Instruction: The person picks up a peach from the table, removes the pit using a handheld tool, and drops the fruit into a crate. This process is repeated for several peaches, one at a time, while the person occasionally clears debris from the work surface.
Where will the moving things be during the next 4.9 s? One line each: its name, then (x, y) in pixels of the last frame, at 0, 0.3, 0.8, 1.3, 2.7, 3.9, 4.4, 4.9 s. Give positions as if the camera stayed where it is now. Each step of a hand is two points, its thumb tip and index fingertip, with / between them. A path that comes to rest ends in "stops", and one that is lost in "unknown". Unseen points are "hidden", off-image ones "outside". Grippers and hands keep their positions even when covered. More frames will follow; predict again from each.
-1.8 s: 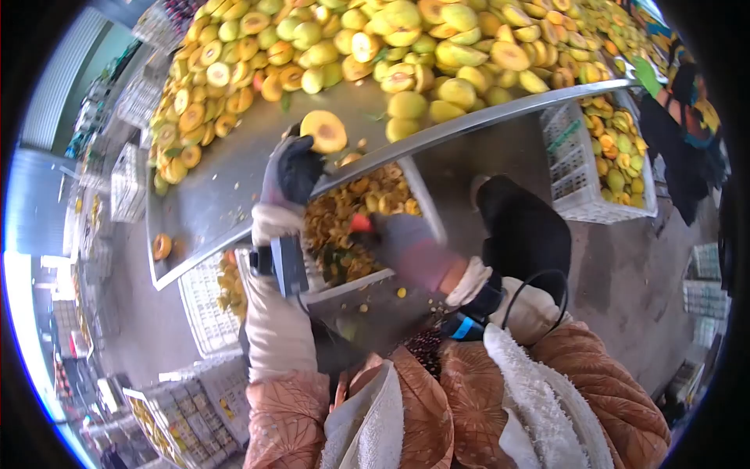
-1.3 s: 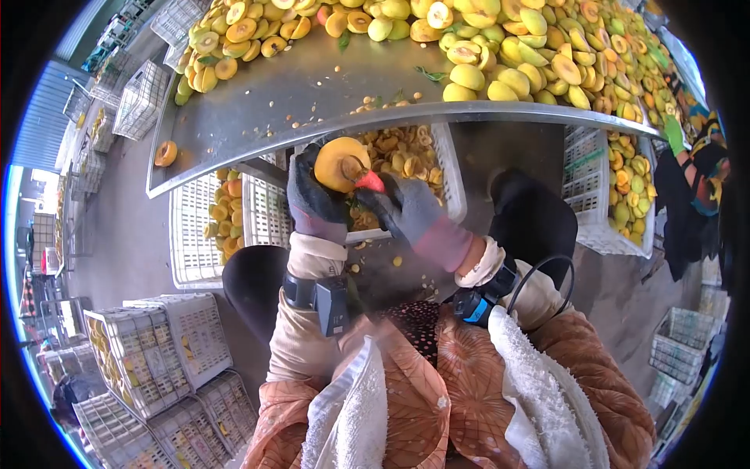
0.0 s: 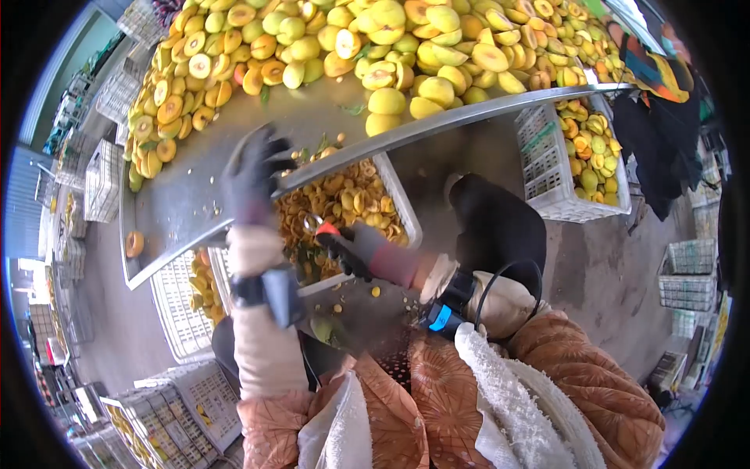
red-handled pitting tool: (325, 230) (321, 230) (314, 231) (310, 213) (302, 256) (331, 230) (332, 219) (304, 238)
yellow peach half: (386, 102) (396, 97) (260, 211) (291, 233) (291, 235) hidden hidden hidden
yellow peach half: (383, 124) (383, 124) (383, 124) (383, 124) (383, 124) (386, 122) (257, 189) (281, 228)
left hand: (274, 146)/(269, 131) (401, 108)/(390, 84) (271, 220)/(253, 201) (277, 225)/(281, 211) (235, 227)/(272, 217) (374, 123)/(393, 102) (217, 180)/(265, 164) (247, 223)/(261, 209)
right hand: (321, 238)/(338, 260) (332, 247)/(335, 243) (310, 252)/(317, 248) (303, 234)/(309, 212) (301, 265)/(313, 283) (330, 244)/(350, 239) (327, 237)/(331, 229) (298, 254)/(307, 251)

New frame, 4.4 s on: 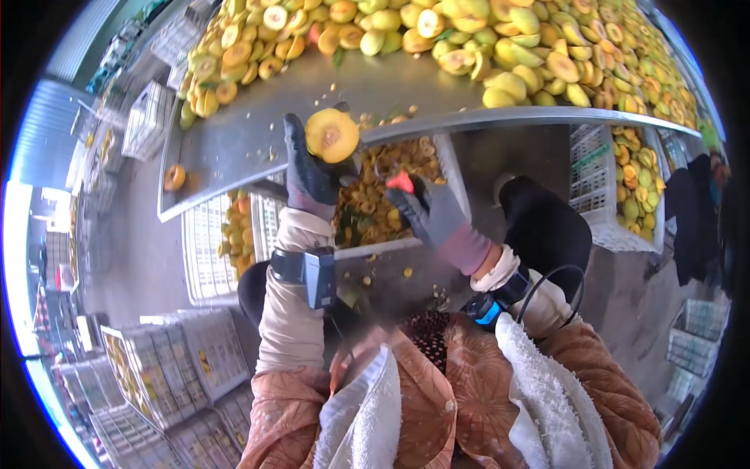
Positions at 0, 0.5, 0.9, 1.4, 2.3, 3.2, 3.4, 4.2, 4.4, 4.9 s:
red-handled pitting tool: (400, 182) (369, 193) (369, 199) (378, 192) (410, 185) (375, 196) (376, 197) (368, 194) (370, 197) (342, 232)
yellow peach half: (332, 135) (342, 182) (353, 180) (248, 205) hidden hidden hidden hidden hidden hidden
yellow peach half: (498, 98) (498, 98) (498, 98) (498, 98) (452, 77) (347, 180) (352, 179) (344, 176) (348, 176) (329, 199)
left hand: (293, 117)/(343, 114) (313, 168)/(327, 158) (306, 156)/(337, 157) (246, 210)/(273, 180) (466, 86)/(454, 73) (305, 163)/(337, 156) (330, 166)/(358, 164) (300, 155)/(332, 154) (304, 149)/(342, 156) (275, 159)/(327, 177)
right hand: (392, 197)/(395, 191) (362, 206)/(368, 207) (361, 210)/(360, 218) (375, 177)/(384, 215) (404, 196)/(414, 201) (367, 207)/(370, 200) (366, 210)/(366, 208) (358, 212)/(357, 216) (358, 210)/(358, 208) (353, 224)/(358, 256)

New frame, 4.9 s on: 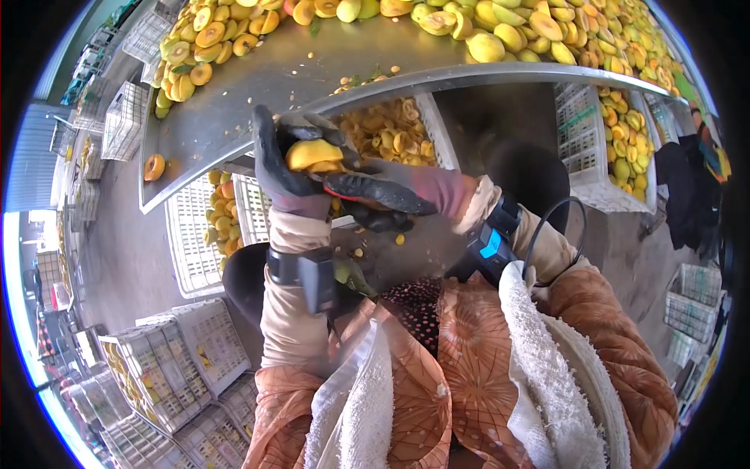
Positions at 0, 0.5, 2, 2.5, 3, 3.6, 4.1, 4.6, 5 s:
red-handled pitting tool: (329, 188) (391, 156) (351, 143) (337, 151) (348, 150) (378, 133) (376, 116) (337, 146) (345, 153)
yellow peach half: (349, 9) (349, 9) (326, 126) (320, 134) (209, 169) hidden hidden hidden hidden
yellow peach half: (326, 6) (326, 6) (326, 6) (326, 6) (326, 6) outside (296, 61) (308, 136) (321, 140)
left hand: (253, 118)/(309, 131) (226, 84)/(227, 67) (271, 115)/(318, 104) (255, 114)/(308, 108) (167, 170)/(191, 152) (334, 4)/outside (303, 55)/(307, 51) (251, 124)/(299, 110) (276, 126)/(308, 118)
right hand: (341, 176)/(348, 214) (395, 169)/(417, 170) (345, 158)/(349, 162) (332, 163)/(340, 183) (349, 160)/(371, 194) (379, 146)/(401, 145) (373, 125)/(380, 128) (333, 164)/(336, 155) (340, 171)/(342, 166)

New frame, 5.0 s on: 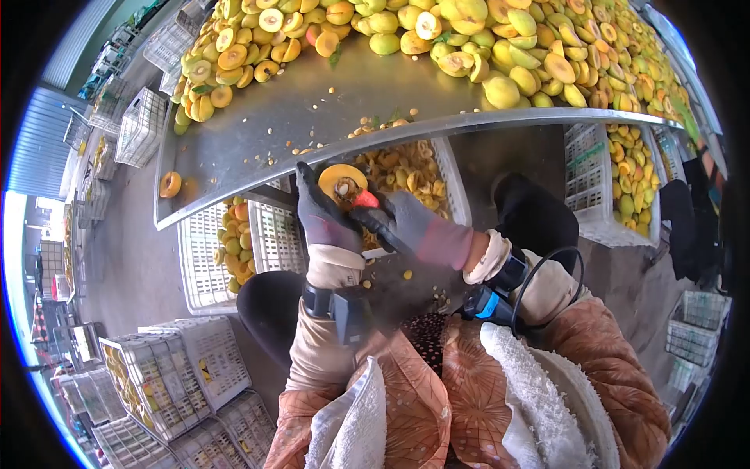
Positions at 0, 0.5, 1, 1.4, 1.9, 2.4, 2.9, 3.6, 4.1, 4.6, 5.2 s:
red-handled pitting tool: (364, 199) (359, 203) (361, 202) (354, 219) (357, 232) (413, 214) (411, 214) (407, 215) (381, 212) (387, 217) (428, 171)
yellow peach half: (342, 185) (338, 188) (343, 186) (345, 190) (273, 212) hidden hidden hidden hidden hidden hidden
yellow peach half: (327, 43) (327, 43) (327, 43) (327, 43) (327, 43) (327, 43) (324, 41) (313, 178) (358, 199) (374, 200) hidden
left hand: (299, 168)/(330, 162) (297, 181)/(323, 168) (289, 182)/(320, 167) (290, 154)/(349, 166) (282, 216)/(300, 206) (192, 133)/(220, 112) (321, 44)/(307, 36) (304, 162)/(315, 150) (329, 193)/(321, 172) (336, 173)/(364, 172) (197, 202)/(180, 209)
right hand: (360, 218)/(361, 211) (353, 217)/(354, 223) (354, 213)/(359, 228) (356, 220)/(361, 244) (349, 249)/(350, 228) (416, 214)/(429, 211) (376, 158)/(382, 155) (406, 232)/(412, 219) (380, 227)/(388, 224) (382, 257)/(377, 228) (425, 187)/(445, 187)

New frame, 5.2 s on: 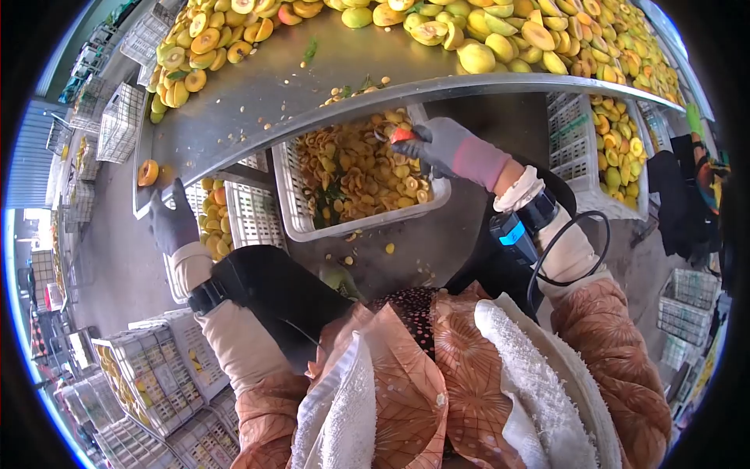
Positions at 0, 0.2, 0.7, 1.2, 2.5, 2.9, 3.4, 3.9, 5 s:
red-handled pitting tool: (400, 136) (416, 109) (443, 78) (391, 89) (339, 159) (341, 172) (339, 141) (342, 163) (369, 122)
yellow peach half: hidden hidden (398, 10) (337, 126) (324, 151) (322, 150) (303, 155) hidden hidden
yellow peach half: (356, 16) (356, 16) (356, 16) (356, 16) (356, 16) (356, 16) (356, 16) (356, 16) (319, 98)
left hand: (171, 184)/(155, 193) (254, 67)/(242, 61) (401, 12)/(390, 1) (324, 110)/(342, 99) (296, 141)/(293, 135) (263, 124)/(309, 126) (261, 145)/(298, 135) (193, 199)/(185, 194) (294, 81)/(325, 76)
right hand: (396, 151)/(418, 152) (412, 120)/(428, 123) (439, 87)/(445, 93) (372, 106)/(374, 94) (332, 194)/(334, 175) (346, 151)/(357, 196) (329, 161)/(333, 129) (343, 177)/(350, 154) (362, 138)/(368, 132)

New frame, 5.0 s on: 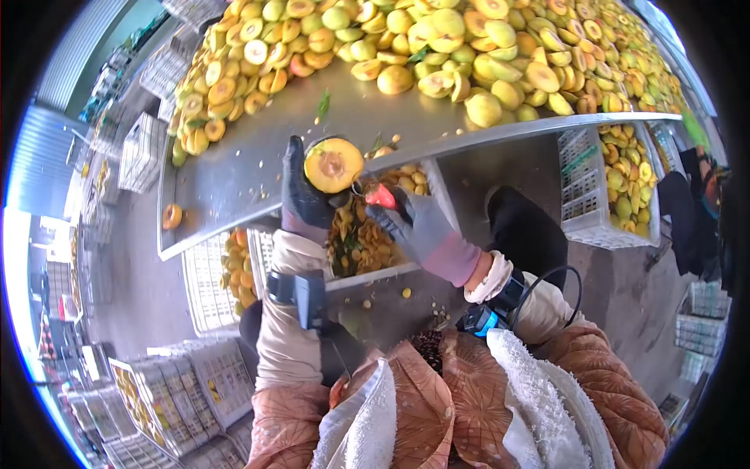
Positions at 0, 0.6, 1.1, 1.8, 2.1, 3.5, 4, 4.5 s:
red-handled pitting tool: (380, 196) (354, 221) (357, 222) (354, 236) (360, 230) (357, 233) (351, 249) (359, 251)
yellow peach half: (333, 165) (327, 215) (333, 216) (334, 221) (342, 216) (342, 217) (342, 223) (231, 264)
left hand: (309, 153)/(338, 145) (340, 214)/(284, 188) (320, 208)/(315, 196) (285, 200)/(322, 200) (292, 197)/(322, 192) (299, 196)/(329, 193) (304, 201)/(343, 202) (227, 272)/(238, 252)
right hand: (373, 214)/(379, 203) (349, 235)/(358, 246) (350, 239)/(354, 244) (348, 250)/(355, 264) (353, 239)/(358, 258) (346, 243)/(366, 260) (351, 247)/(361, 273) (355, 265)/(360, 269)

